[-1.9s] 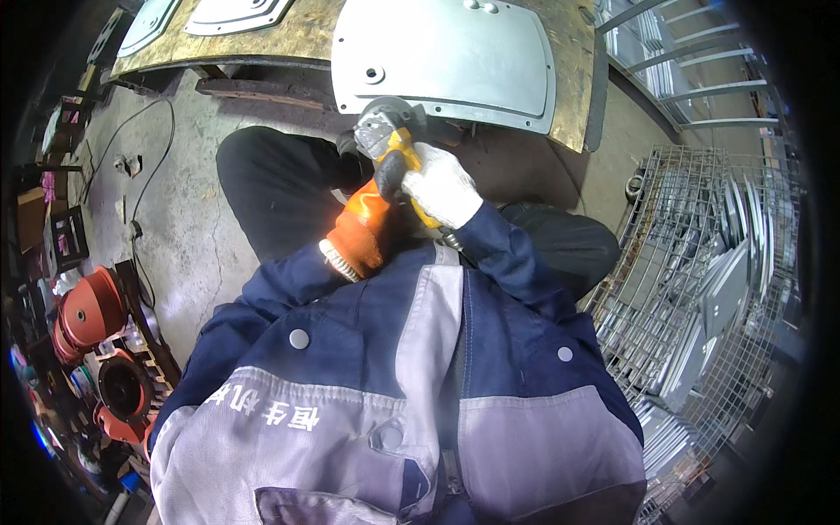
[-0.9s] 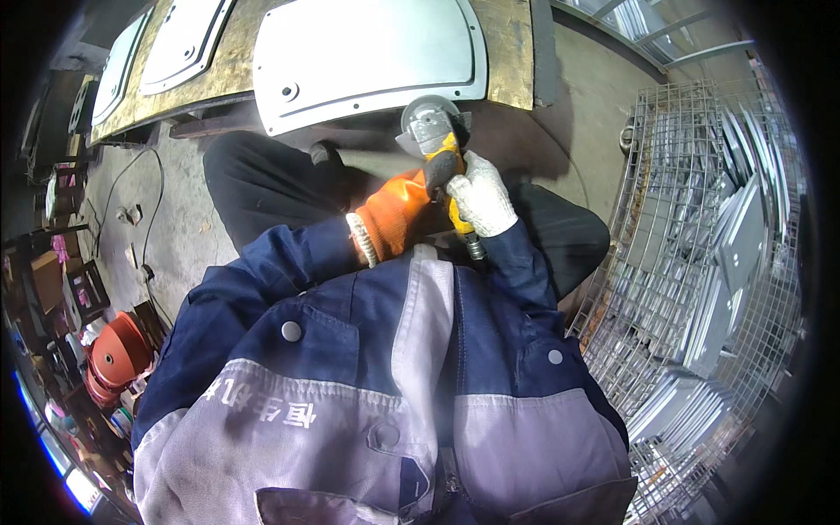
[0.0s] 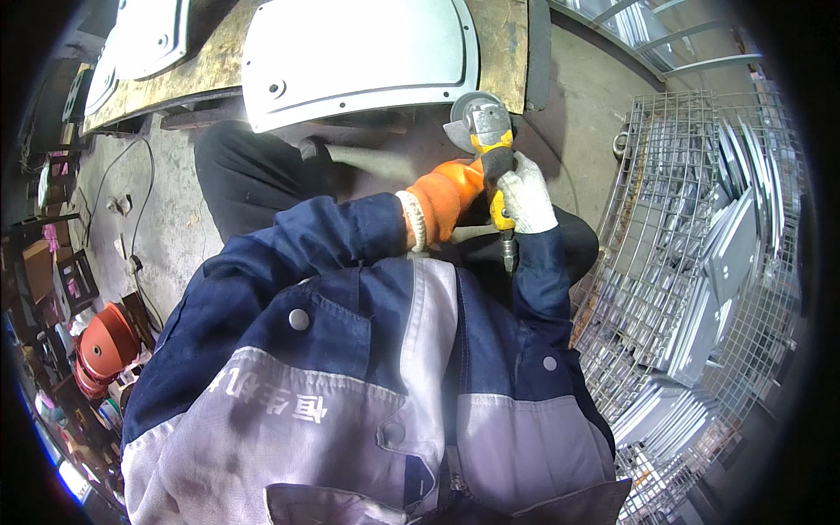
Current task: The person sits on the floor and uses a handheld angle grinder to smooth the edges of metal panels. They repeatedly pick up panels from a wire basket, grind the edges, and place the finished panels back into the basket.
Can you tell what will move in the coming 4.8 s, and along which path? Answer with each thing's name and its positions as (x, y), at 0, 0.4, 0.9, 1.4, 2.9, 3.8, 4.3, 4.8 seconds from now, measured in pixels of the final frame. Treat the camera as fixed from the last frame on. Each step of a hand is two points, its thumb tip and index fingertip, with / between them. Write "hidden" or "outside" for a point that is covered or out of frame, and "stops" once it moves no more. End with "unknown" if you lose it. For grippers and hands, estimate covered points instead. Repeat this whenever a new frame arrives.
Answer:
yellow angle grinder: (493, 148) (459, 147) (362, 153) (409, 130) (561, 164) (318, 127) (354, 128) (404, 126)
silver metal panel: (360, 50) (360, 50) (360, 50) (360, 50) (329, 52) (333, 43) stops
left hand: (499, 205)/(507, 168) (474, 170)/(483, 167) (390, 200)/(392, 165) (428, 160)/(437, 147) (265, 88)/(268, 87) (294, 160)/(332, 153) (340, 139)/(372, 158) (393, 136)/(419, 167)
right hand: (495, 174)/(492, 163) (465, 169)/(462, 158) (375, 175)/(369, 162) (417, 152)/(414, 143) (573, 175)/(544, 159) (317, 148)/(324, 133) (360, 144)/(362, 136) (412, 132)/(417, 122)

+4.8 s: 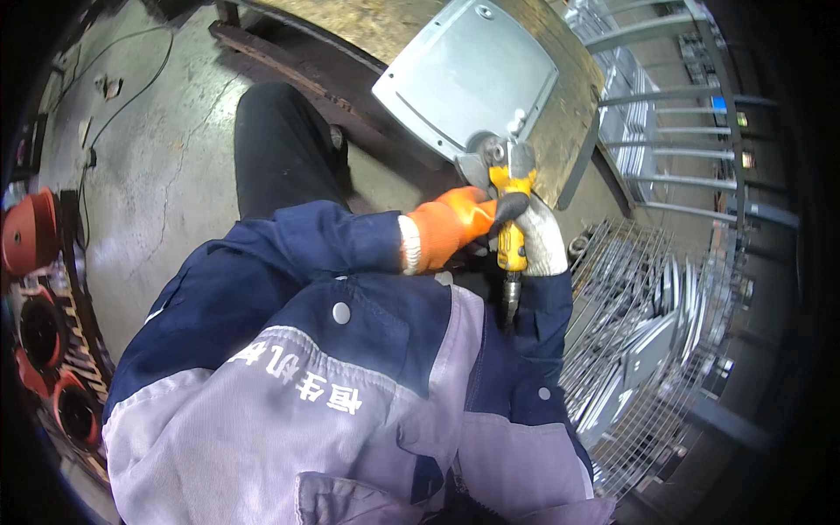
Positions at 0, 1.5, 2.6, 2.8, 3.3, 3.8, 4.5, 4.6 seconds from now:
yellow angle grinder: (509, 188) (407, 65) (419, 164) (436, 183) (504, 222) (521, 263) (480, 248) (480, 247)
silver metal panel: (470, 79) (470, 79) (470, 79) (470, 79) (470, 79) (468, 77) (442, 80) (443, 82)
left hand: (518, 197)/(507, 221) (441, 129)/(436, 94) (419, 214)/(427, 194) (433, 224)/(441, 217) (481, 264)/(489, 260) (436, 173)/(433, 147) (355, 63)/(359, 76) (357, 57)/(363, 71)
right hand: (513, 195)/(503, 184) (386, 62)/(405, 83) (402, 180)/(416, 168) (421, 197)/(433, 185) (486, 228)/(490, 227) (510, 281)/(506, 257) (465, 275)/(463, 254) (464, 274)/(461, 254)

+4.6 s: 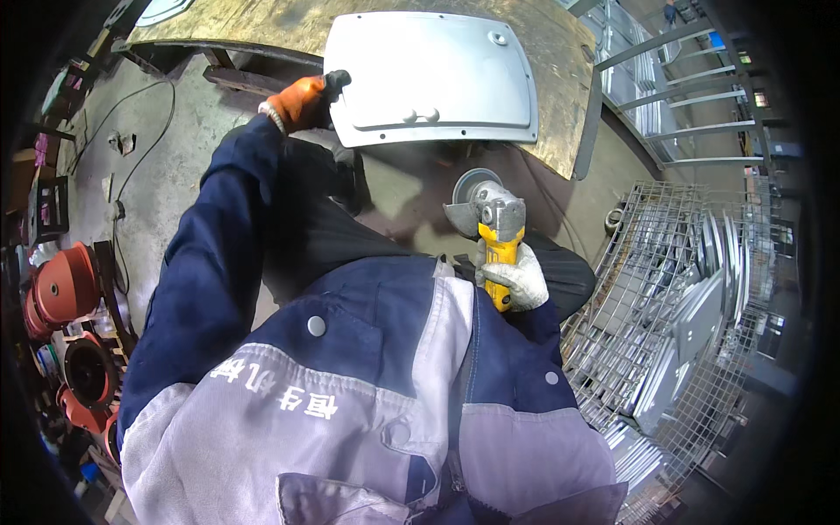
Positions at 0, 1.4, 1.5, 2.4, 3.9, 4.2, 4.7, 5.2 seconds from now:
yellow angle grinder: (499, 236) (465, 156) (483, 164) (565, 183) (509, 189) (548, 196) (519, 239) (523, 261)
left hand: (341, 73)/(351, 85) (450, 184)/(474, 196) (480, 190)/(497, 211) (577, 193)/(575, 218) (524, 197)/(527, 211) (558, 205)/(556, 222) (424, 160)/(435, 143) (360, 89)/(366, 80)
right hand: (485, 267)/(482, 246) (453, 173)/(459, 161) (471, 180)/(472, 169) (555, 186)/(552, 185) (502, 203)/(503, 192) (534, 209)/(536, 205) (506, 249)/(505, 242) (509, 274)/(508, 258)

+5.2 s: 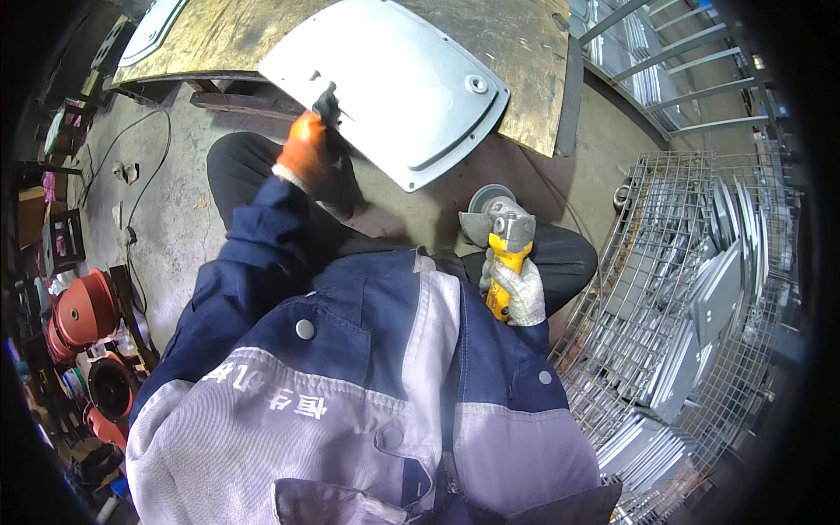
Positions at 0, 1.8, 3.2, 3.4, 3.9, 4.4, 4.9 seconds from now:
yellow angle grinder: (507, 249) (510, 241) (495, 116) (493, 120) (481, 142) (479, 198) (518, 237)
silver metal panel: (387, 88) (397, 61) (391, 79) (390, 79) (391, 79) (390, 74) (370, 41)
left hand: (321, 97)/(330, 86) (375, 161)/(370, 153) (332, 142)/(356, 146) (332, 142)/(356, 145) (342, 146)/(354, 155) (334, 128)/(360, 132) (345, 115)/(342, 96)
right hand: (491, 264)/(492, 247) (508, 257)/(493, 245) (501, 123)/(485, 127) (499, 128)/(482, 132) (487, 151)/(470, 155) (493, 212)/(468, 214) (524, 257)/(506, 245)

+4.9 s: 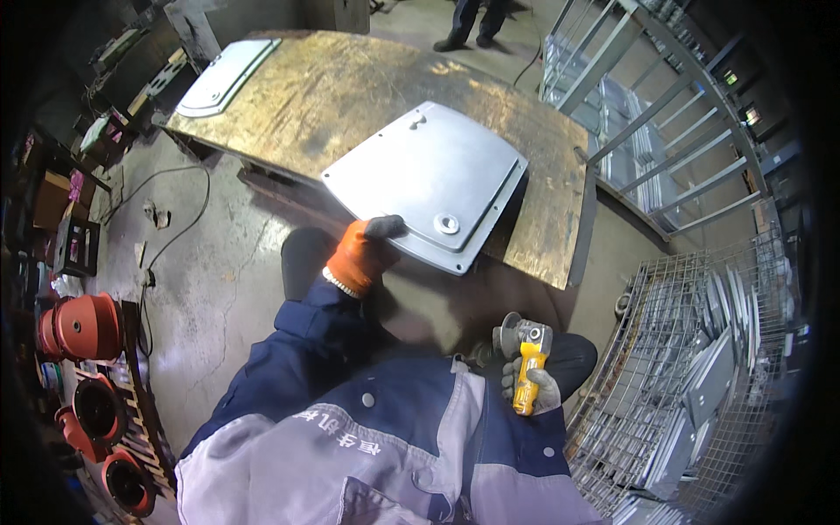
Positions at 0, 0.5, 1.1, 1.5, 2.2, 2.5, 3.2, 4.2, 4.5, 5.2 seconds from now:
yellow angle grinder: (530, 357) (520, 363) (511, 413) (526, 402) (550, 402) (560, 402) (561, 393) (564, 398) (561, 398) (553, 399)
silver metal panel: (428, 181) (329, 61) (338, 74) stops
silver metal panel: hidden (672, 457) (672, 457) (672, 457) (672, 457) (672, 457) (672, 457) (669, 464) (671, 468) (656, 445)
left hand: (398, 245)/(400, 229) (324, 70)/(339, 71) (635, 436)/(663, 414) outside outside outside (652, 494)/(665, 489) (647, 461)/(664, 462) (649, 460)/(667, 466) (667, 390)/(661, 389)
right hand: (534, 373)/(519, 364) (517, 370)/(505, 365) (531, 389)/(519, 384) (534, 420)/(523, 412) (542, 425)/(531, 415) (554, 411)/(542, 400) (547, 412)/(537, 402) (559, 405)/(548, 399) (557, 400)/(547, 396) (546, 398)/(540, 398)

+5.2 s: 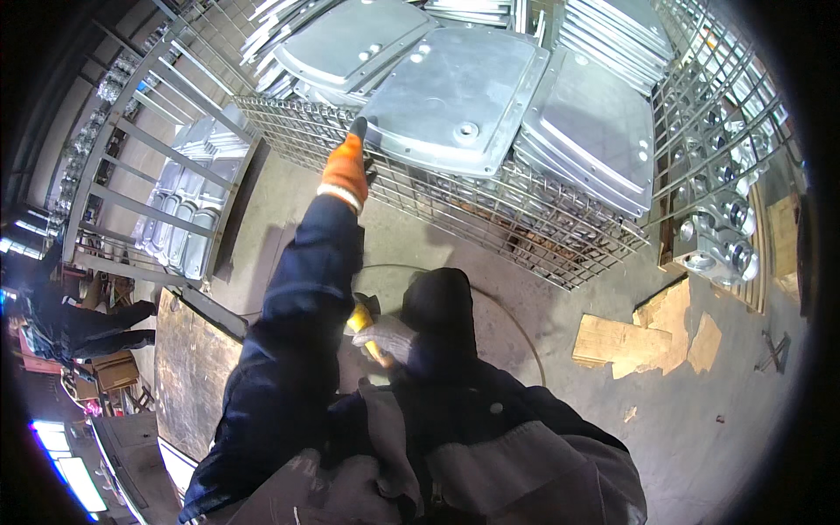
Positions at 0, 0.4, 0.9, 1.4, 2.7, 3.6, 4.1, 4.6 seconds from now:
yellow angle grinder: (362, 325) (361, 324) (359, 321) (389, 358) (322, 327) (314, 338) (249, 414) (212, 452)
silver metal panel: (453, 98) (460, 106) (460, 105) (491, 86) (229, 384) (237, 385) (226, 381) (226, 381)
left hand: (349, 134)/(361, 134) (371, 151)/(373, 146) (370, 139)/(379, 145) (439, 113)/(467, 114) (231, 453)/(229, 445) (278, 437)/(279, 428) (272, 462)/(282, 439) (218, 467)/(224, 446)
right hand: (355, 342)/(362, 342) (351, 339)/(354, 340) (349, 338)/(354, 341) (354, 335)/(359, 340) (321, 338)/(322, 333) (313, 344)/(319, 343) (251, 421)/(263, 416) (217, 455)/(219, 444)

